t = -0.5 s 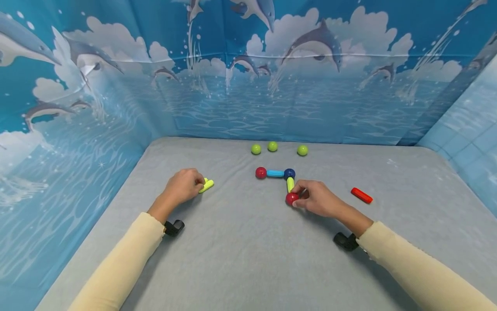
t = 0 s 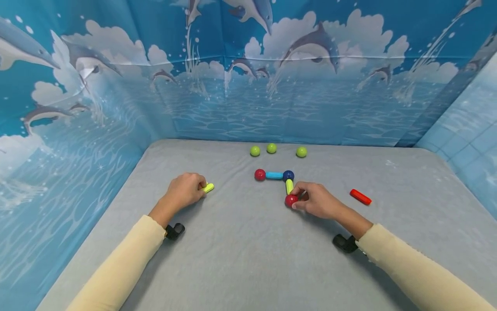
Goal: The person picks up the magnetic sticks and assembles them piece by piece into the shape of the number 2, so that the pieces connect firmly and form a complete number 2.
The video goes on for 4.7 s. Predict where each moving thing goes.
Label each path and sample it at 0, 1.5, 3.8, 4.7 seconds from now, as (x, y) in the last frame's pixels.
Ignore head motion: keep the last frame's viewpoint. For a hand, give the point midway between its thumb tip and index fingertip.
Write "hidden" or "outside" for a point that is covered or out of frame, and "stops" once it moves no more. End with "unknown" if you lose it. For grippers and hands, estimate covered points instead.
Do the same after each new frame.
yellow-green magnetic stick: (207, 189) (242, 196) (275, 201) (274, 201)
left hand: (213, 192) (249, 198) (282, 201) (258, 151)

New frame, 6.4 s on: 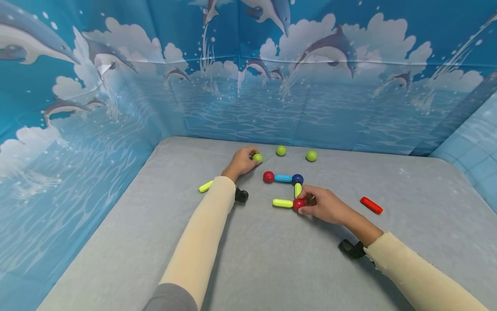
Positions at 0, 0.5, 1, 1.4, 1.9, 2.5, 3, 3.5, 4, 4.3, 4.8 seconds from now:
green magnetic ball: (257, 158) (246, 158) (244, 171) (246, 187) (250, 195) (257, 197) (263, 200) stops
left hand: (266, 157) (255, 157) (252, 172) (253, 189) (258, 196) (265, 197) (272, 200) (276, 200) (275, 200) (276, 200) (267, 194)

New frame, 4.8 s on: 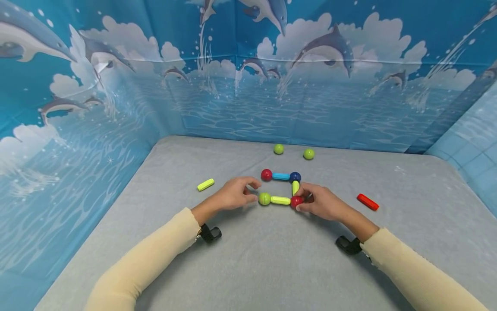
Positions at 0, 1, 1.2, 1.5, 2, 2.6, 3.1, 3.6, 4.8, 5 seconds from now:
yellow-green magnetic stick: (206, 184) (206, 185) (206, 185) (206, 185) (207, 185) (212, 191) (243, 209) (258, 213) stops
left hand: (265, 192) (216, 181) (216, 181) (218, 183) (218, 183) (224, 189) (253, 204) (267, 209) stops

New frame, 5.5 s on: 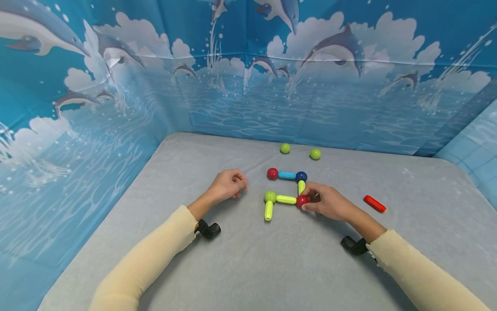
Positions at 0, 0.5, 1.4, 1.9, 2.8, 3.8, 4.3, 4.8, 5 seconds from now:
green magnetic ball: (285, 149) (285, 149) (285, 149) (281, 152) (273, 157) (264, 172) (255, 201) (262, 225) (261, 225)
left hand: (256, 184) (262, 170) (287, 152) (289, 152) (284, 157) (275, 172) (265, 202) (270, 226) (269, 227)

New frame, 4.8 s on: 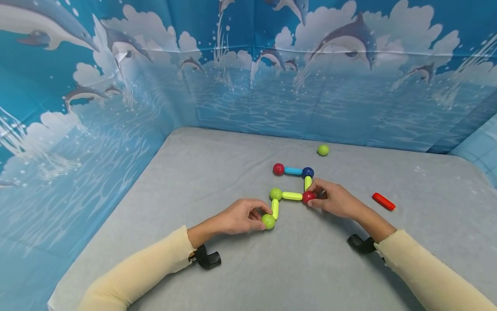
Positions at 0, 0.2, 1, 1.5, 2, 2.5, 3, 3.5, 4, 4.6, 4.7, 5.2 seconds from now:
red magnetic stick: (384, 201) (384, 201) (384, 201) (384, 201) (384, 201) (384, 201) (384, 201) (384, 202) (384, 203) (376, 202) (371, 201) (358, 211)
right hand: (315, 199) (315, 200) (314, 199) (297, 194) (279, 206) (279, 205) (308, 190) (358, 188) (387, 199) (376, 201) (372, 201) (363, 213)

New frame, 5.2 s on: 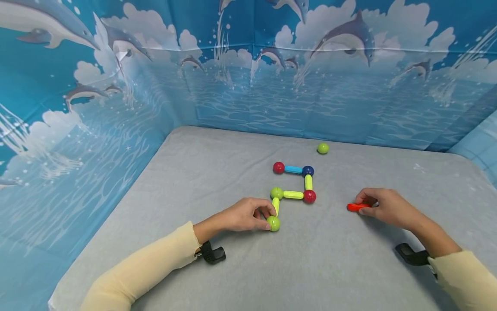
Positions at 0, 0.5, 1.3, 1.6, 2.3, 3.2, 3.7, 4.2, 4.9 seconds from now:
red magnetic stick: (359, 207) (339, 211) (304, 225) (298, 225) stops
right hand: (364, 209) (342, 213) (306, 227) (302, 226) (300, 226) (314, 205) (343, 151) (330, 149) (330, 152)

